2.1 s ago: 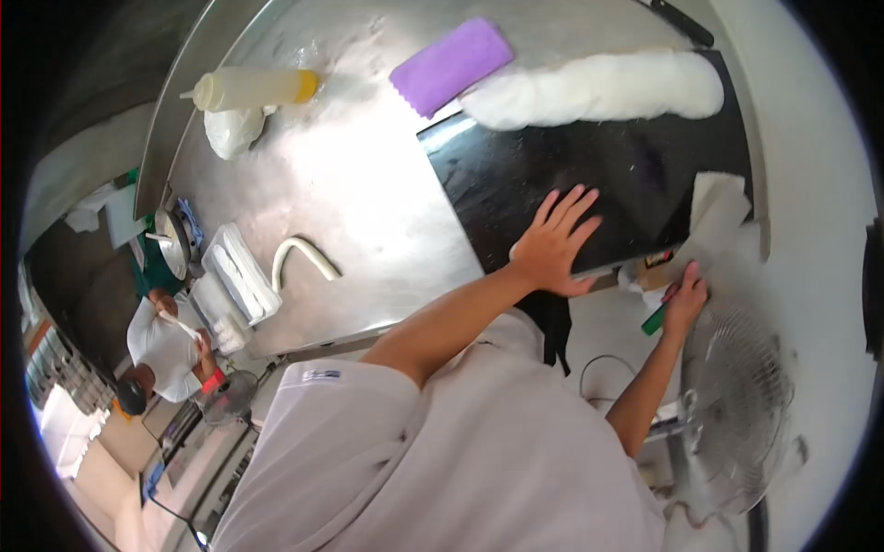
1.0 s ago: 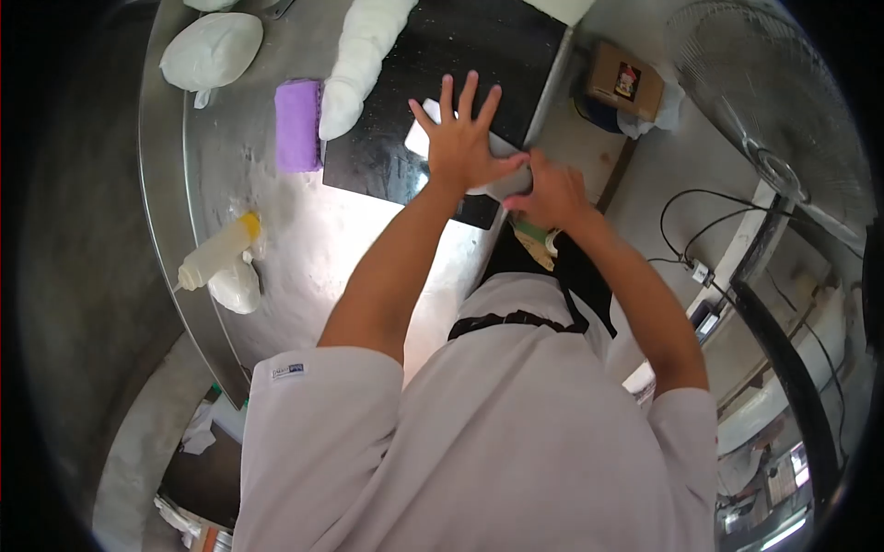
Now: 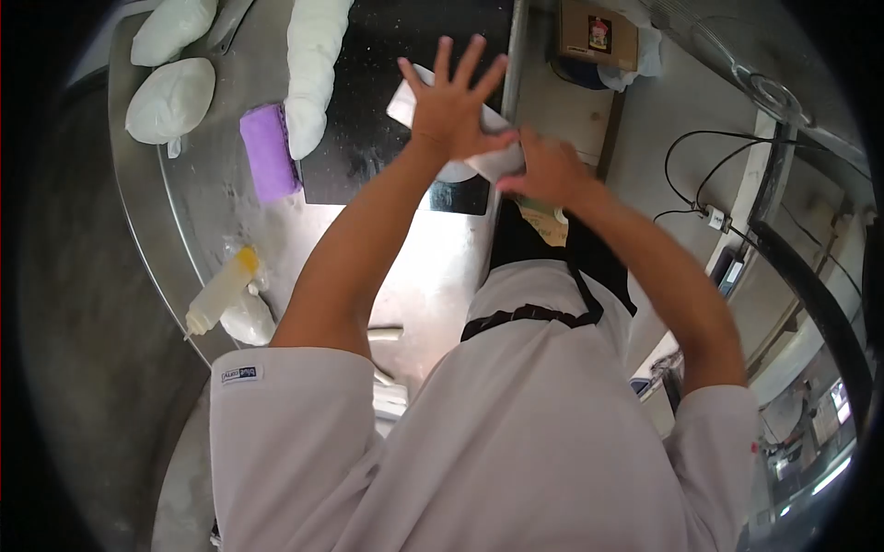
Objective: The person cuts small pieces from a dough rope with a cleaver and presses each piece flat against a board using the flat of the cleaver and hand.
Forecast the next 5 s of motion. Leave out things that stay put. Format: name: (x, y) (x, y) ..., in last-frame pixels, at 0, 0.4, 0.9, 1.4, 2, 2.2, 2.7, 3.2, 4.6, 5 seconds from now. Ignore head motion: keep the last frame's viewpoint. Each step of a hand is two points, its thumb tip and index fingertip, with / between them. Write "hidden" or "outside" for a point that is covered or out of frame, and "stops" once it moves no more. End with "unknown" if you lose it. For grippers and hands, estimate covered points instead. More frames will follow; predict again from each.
green-handled cleaver: (457, 127) (462, 141) (456, 105) (446, 100) (465, 107) (457, 93) (469, 101) (570, 108) (491, 126) (458, 94)
small dough piece: (456, 170) (458, 164) (460, 157) (457, 152) (461, 152) (457, 141) (457, 145) (458, 140) (333, 51) (300, 134)
left hand: (512, 128)/(507, 57) (514, 129)/(505, 74) (505, 93)/(456, 26) (493, 74)/(435, 11) (512, 84)/(476, 14) (505, 68)/outside (493, 95)/(489, 17) (455, 130)/(486, 74) (327, 44)/(317, 35) (290, 139)/(279, 142)
right hand: (499, 185)/(518, 137) (514, 176)/(525, 129) (517, 141)/(506, 88) (519, 126)/(502, 69) (532, 137)/(527, 85) (522, 120)/(512, 78) (500, 149)/(508, 102) (502, 84)/(496, 61) (552, 131)/(543, 112) (515, 92)/(505, 72)

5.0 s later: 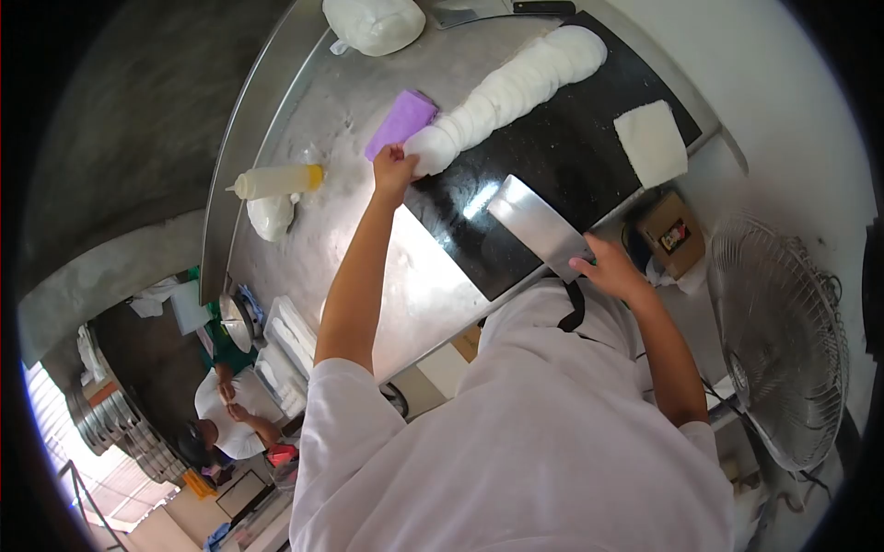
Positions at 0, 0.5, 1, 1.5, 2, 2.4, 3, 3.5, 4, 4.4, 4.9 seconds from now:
green-handled cleaver: (541, 228) (532, 214) (549, 225) (511, 209) (401, 288) (391, 319) (473, 279) (620, 300) (662, 160) (667, 168) (596, 197)
dough rope: (336, 303) (336, 303) (336, 303) (322, 314) (351, 281) (358, 275) stops
small dough piece: hidden hidden hidden hidden hidden (371, 325) (399, 302) (514, 252) hidden hidden hidden
left hand: (421, 147)/(413, 140) (417, 135)/(409, 122) (586, 124)/(591, 107) (350, 301)/(334, 303) (377, 324)/(366, 318) (377, 326)/(372, 322) (413, 298)/(405, 291) (547, 242)/(550, 204) (574, 251)/(559, 190) (578, 258)/(569, 208) (579, 235)/(567, 185)
right hand: (572, 258)/(579, 238) (563, 241)/(573, 224) (563, 249)/(569, 225) (543, 239)/(542, 213) (421, 309)/(423, 287) (409, 338)/(410, 322) (479, 327)/(494, 312) (595, 336)/(607, 330) (663, 190)/(662, 202) (671, 196)/(674, 213) (591, 346)/(587, 365)

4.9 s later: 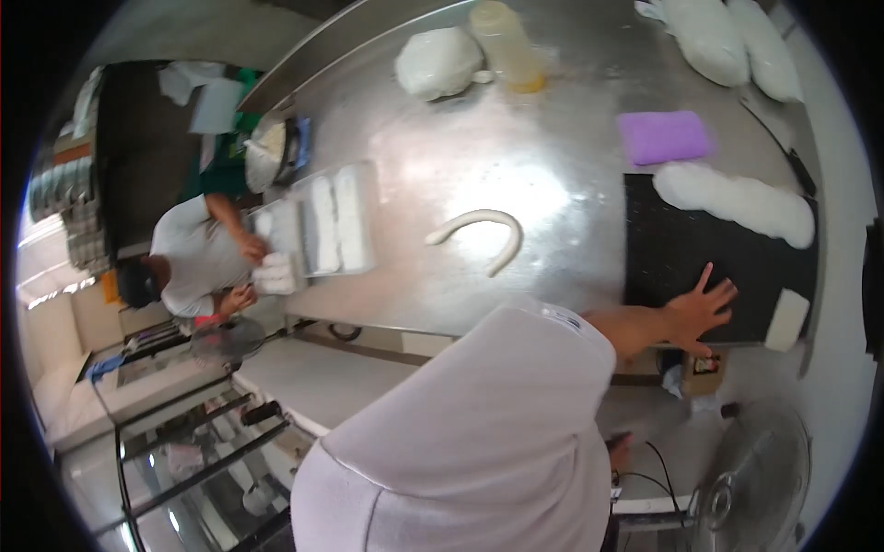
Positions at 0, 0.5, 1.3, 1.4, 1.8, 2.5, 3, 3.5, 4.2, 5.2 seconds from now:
green-handled cleaver: (725, 325) (666, 308) (712, 301) (726, 295) (711, 309) (706, 310) (714, 308) (733, 319) hidden (658, 351)
small dough piece: hidden hidden (668, 307) (675, 304) (670, 314) (668, 312) (670, 310) (682, 301) (682, 301) (738, 233)
left hand: (712, 352)/(731, 310) (696, 340)/(729, 298) (708, 341)/(751, 324) (717, 333)/(762, 319) (711, 345)/(752, 321) (715, 342)/(758, 312) (728, 344)/(769, 313) (738, 354)/(781, 324) unknown
right hand: (640, 429)/(621, 439) (657, 347)/(671, 343) (679, 340)/(700, 347) (685, 338)/(707, 343) (683, 354)/(709, 352) (687, 355)/(711, 346) (687, 354)/(715, 340) (708, 364)/(730, 351) unknown

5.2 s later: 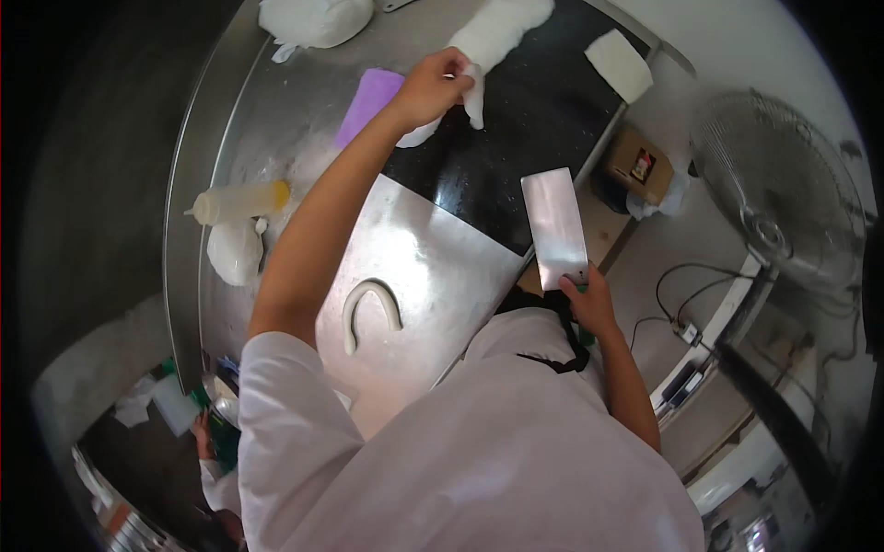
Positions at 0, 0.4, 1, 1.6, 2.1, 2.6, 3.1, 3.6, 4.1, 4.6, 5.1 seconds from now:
green-handled cleaver: (555, 230) (557, 163) (560, 120) (493, 193) (408, 318) (393, 307) (644, 161) (690, 74) (620, 82) (655, 210) (532, 189)
dough rope: (365, 286) (365, 286) (365, 286) (353, 297) (351, 300) (359, 298) stops
small dough piece: (474, 97) (396, 134) (402, 134) (412, 129) stops
small dough piece: hidden hidden hidden hidden (401, 335) (396, 330) (536, 183) hidden hidden hidden hidden
left hand: (471, 80)/(469, 76) (388, 130)/(378, 130) (394, 131)/(373, 134) (397, 318)/(381, 316) (404, 340)/(392, 337) (400, 327)/(390, 329) (532, 177)/(532, 160) (589, 164)/(552, 112) (590, 171)/(562, 133) (590, 151)/(561, 108) (567, 193)/(553, 136)
right hand: (561, 278)/(570, 260) (585, 205)/(588, 189) (596, 152)/(596, 140) (540, 216)/(535, 190) (447, 317)/(441, 300) (435, 310)/(436, 293) (647, 212)/(649, 202) (684, 102)/(665, 104) (631, 106)/(637, 130) (643, 239)/(638, 260) (559, 228)/(573, 206)

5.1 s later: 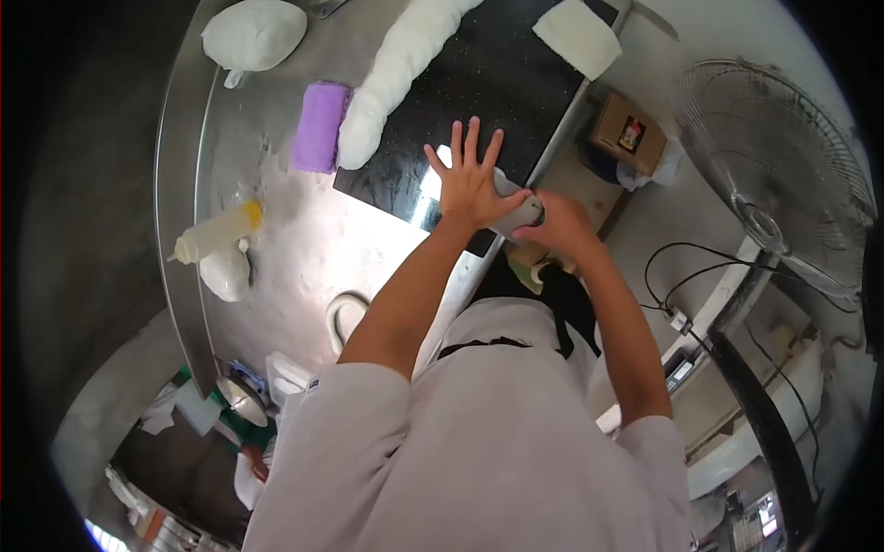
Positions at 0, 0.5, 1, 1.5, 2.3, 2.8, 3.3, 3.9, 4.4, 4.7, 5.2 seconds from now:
green-handled cleaver: (483, 190) (483, 153) (485, 139) (487, 161) (491, 120) (500, 144) (502, 117) (519, 200) (535, 234) (575, 157) (548, 128)
small dough piece: hidden (480, 193) (479, 186) (479, 195) (487, 176) (486, 185) (490, 174) (492, 186) (454, 138) (396, 127) (342, 118)
left hand: (524, 191)/(502, 129) (528, 160)/(523, 89) (532, 154)/(535, 85) (542, 165)/(536, 91) (541, 119)/(512, 46) (548, 132)/(534, 61) (542, 124)/(558, 59) (493, 154)/(522, 150) (447, 131)/(439, 124) (385, 122)/(377, 117) (333, 133)/(319, 129)
right hand: (516, 231)/(533, 202) (508, 207)/(534, 173) (507, 203)/(535, 162) (518, 206)/(538, 166) (536, 170)/(549, 131) (538, 187)/(553, 143) (529, 174)/(552, 137) (518, 241)/(532, 219) (549, 282)/(563, 266) (596, 202)/(602, 190) (585, 163)/(588, 149)

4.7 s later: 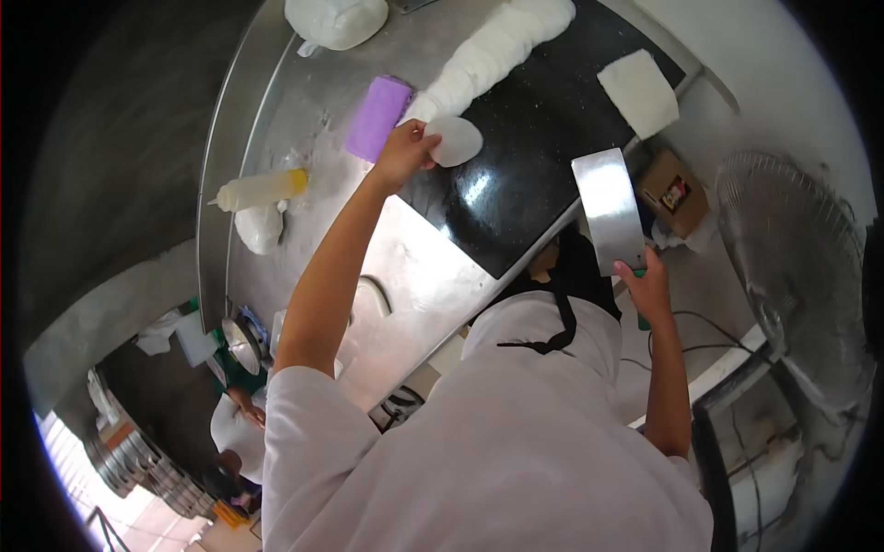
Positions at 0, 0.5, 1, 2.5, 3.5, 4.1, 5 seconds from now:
green-handled cleaver: (609, 213) (591, 180) (567, 181) (619, 225) (680, 88) (647, 244) (523, 183)
dough rope: (373, 288) (373, 288) (345, 288) (355, 282) (355, 282) (355, 282) hidden
small dough piece: (453, 141) (406, 119) (407, 145) stops
left hand: (444, 135)/(438, 128) (394, 132)/(382, 124) (378, 281)/(358, 280) (516, 222)/(516, 210) (558, 191)/(533, 149) (576, 146)/(563, 105) (566, 203)/(572, 140)
right hand: (616, 259)/(625, 249) (615, 221)/(623, 208) (599, 222)/(599, 207) (600, 279)/(615, 270) (669, 118)/(667, 142) (639, 261)/(633, 285) (539, 234)/(572, 209)

